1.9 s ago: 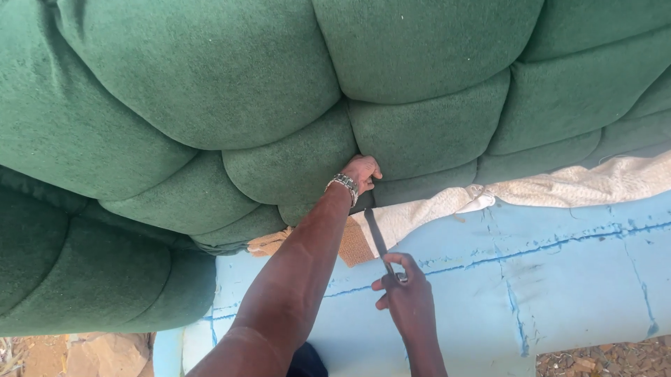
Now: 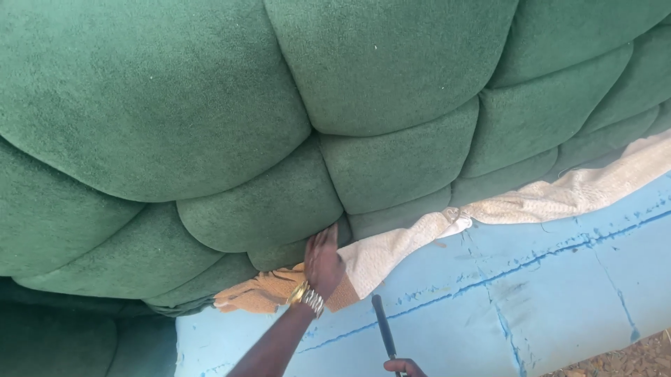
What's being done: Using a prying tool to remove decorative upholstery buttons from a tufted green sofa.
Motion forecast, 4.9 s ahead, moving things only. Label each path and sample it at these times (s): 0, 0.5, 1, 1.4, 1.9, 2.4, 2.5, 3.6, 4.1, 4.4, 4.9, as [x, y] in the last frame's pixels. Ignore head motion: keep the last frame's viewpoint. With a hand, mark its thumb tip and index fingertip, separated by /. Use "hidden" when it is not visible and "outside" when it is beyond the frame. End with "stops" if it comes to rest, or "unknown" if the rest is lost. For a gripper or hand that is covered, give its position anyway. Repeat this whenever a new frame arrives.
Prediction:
metal hammer with black rubber grip: hidden hidden hidden [356, 246] [343, 229] [345, 228] [347, 225] [342, 232] [342, 236] [346, 228] [346, 227]
left hand: [336, 255]/[334, 225] [368, 251]/[390, 223] [337, 262]/[342, 218] [302, 242]/[312, 223] [340, 223]/[350, 230] [327, 228]/[343, 229] [327, 229]/[342, 231] [332, 228]/[343, 233] [328, 228]/[340, 233] [335, 221]/[346, 225] [333, 217]/[346, 223]

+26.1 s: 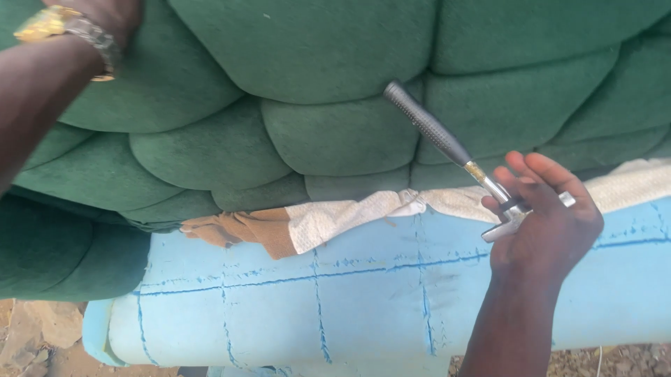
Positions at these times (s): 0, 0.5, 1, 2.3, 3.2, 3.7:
metal hammer with black rubber grip: [464, 162] [443, 136] [415, 132] [441, 123] [434, 127] [424, 124]
right hand: [516, 180]/[528, 160] [484, 154]/[475, 136] [436, 169]/[429, 156] [465, 163]/[461, 134] [452, 147]/[445, 129] [438, 129]/[427, 118]

